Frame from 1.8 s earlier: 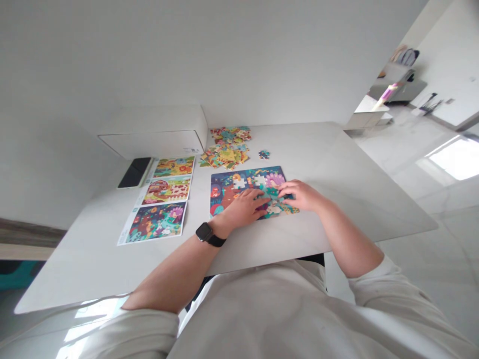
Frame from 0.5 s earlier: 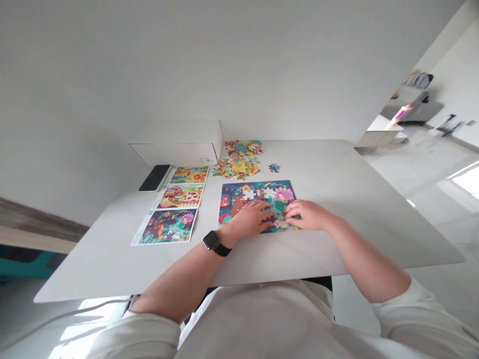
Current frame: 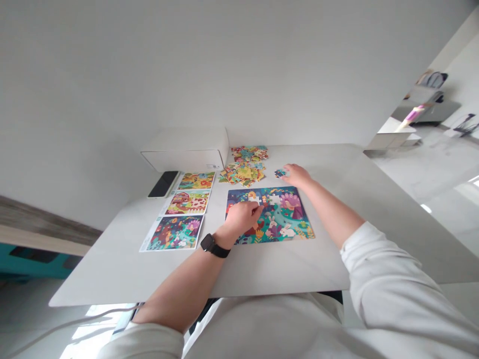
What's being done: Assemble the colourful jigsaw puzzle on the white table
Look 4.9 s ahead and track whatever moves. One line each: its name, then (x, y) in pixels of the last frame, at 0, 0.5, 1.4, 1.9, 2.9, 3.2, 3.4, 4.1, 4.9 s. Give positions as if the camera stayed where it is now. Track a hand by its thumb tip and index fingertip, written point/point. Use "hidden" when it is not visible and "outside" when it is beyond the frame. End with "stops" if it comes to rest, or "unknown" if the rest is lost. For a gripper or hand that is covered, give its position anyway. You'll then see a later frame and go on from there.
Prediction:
teal patterned jigsaw piece: (281, 174) (278, 173) (274, 176) (266, 203) (268, 201) (267, 202) (269, 201) (280, 186) (273, 199)
left hand: (261, 207)/(255, 218) (262, 207)/(256, 217) (259, 197)/(256, 205) (265, 202)/(259, 204) (264, 200)/(259, 206) (260, 196)/(255, 201) (260, 195)/(253, 201) (256, 195)/(254, 195) (270, 215)/(271, 203)
right hand: (281, 178)/(282, 170) (278, 178)/(279, 171) (276, 183)/(275, 171) (269, 208)/(270, 197) (269, 201)/(273, 200) (265, 209)/(270, 207) (268, 208)/(268, 197) (283, 196)/(279, 185) (279, 203)/(273, 202)

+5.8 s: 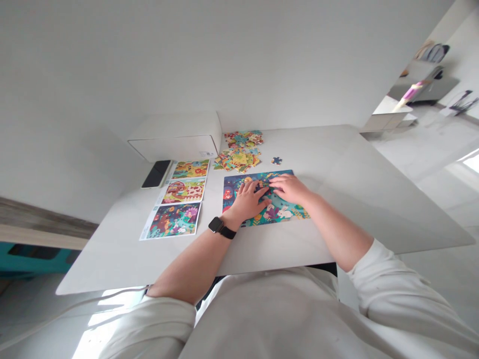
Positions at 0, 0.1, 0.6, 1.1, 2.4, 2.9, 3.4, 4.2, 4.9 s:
dark blue jigsaw piece: (277, 161) (277, 161) (277, 161) (277, 161) (274, 158) (265, 177) (262, 181) stops
left hand: (268, 201)/(269, 188) (268, 201)/(269, 188) (267, 201)/(268, 188) (260, 192)/(260, 182) (231, 180)/(231, 170) (235, 174)/(236, 173) (250, 180)/(245, 176) (254, 187)/(252, 179) (247, 182)/(245, 175)
right hand: (274, 191)/(267, 188) (273, 191)/(267, 188) (271, 191)/(265, 186) (283, 170)/(280, 165) (276, 156)/(277, 155) (269, 176)/(272, 175) (265, 180)/(269, 179) (265, 187)/(258, 176) (266, 185)/(260, 180)

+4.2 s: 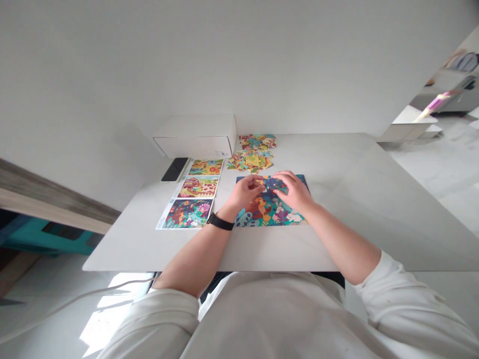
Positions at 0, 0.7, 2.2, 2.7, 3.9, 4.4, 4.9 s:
dark blue jigsaw piece: (270, 183) (270, 183) (259, 188) (259, 187) (259, 187) hidden hidden
left hand: (266, 188)/(263, 181) (259, 183)/(257, 176) (256, 199)/(257, 186) (256, 198)/(258, 186) (254, 211)/(253, 185) (238, 212)/(243, 188) (234, 203)/(241, 189)
right hand: (276, 190)/(270, 178) (277, 187)/(272, 182) (266, 190)/(262, 189) (266, 191)/(262, 191) (263, 198)/(262, 185) (293, 192)/(296, 181) (310, 207)/(305, 197)

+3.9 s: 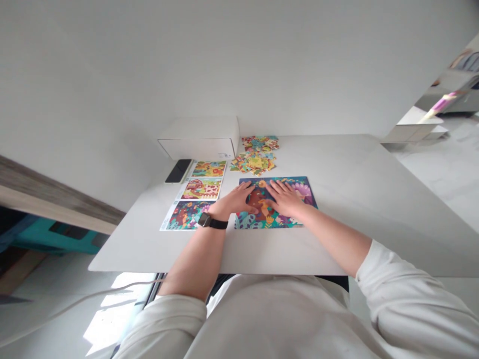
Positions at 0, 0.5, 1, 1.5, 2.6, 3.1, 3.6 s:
colourful dark blue jigsaw puzzle: (275, 201) (275, 201) (276, 202) (293, 201) (322, 181) (324, 155) (325, 147)
left hand: (257, 213)/(256, 187) (240, 213)/(245, 190) (237, 205)/(243, 191) (260, 207)/(263, 195) (293, 202)/(295, 189) (297, 169)/(297, 166) (301, 161)/(300, 161)
right hand: (265, 200)/(264, 186) (296, 194)/(299, 182) (313, 209)/(308, 199) (331, 217)/(326, 204) (360, 200)/(357, 193) (353, 171)/(352, 168) (353, 160)/(351, 159)

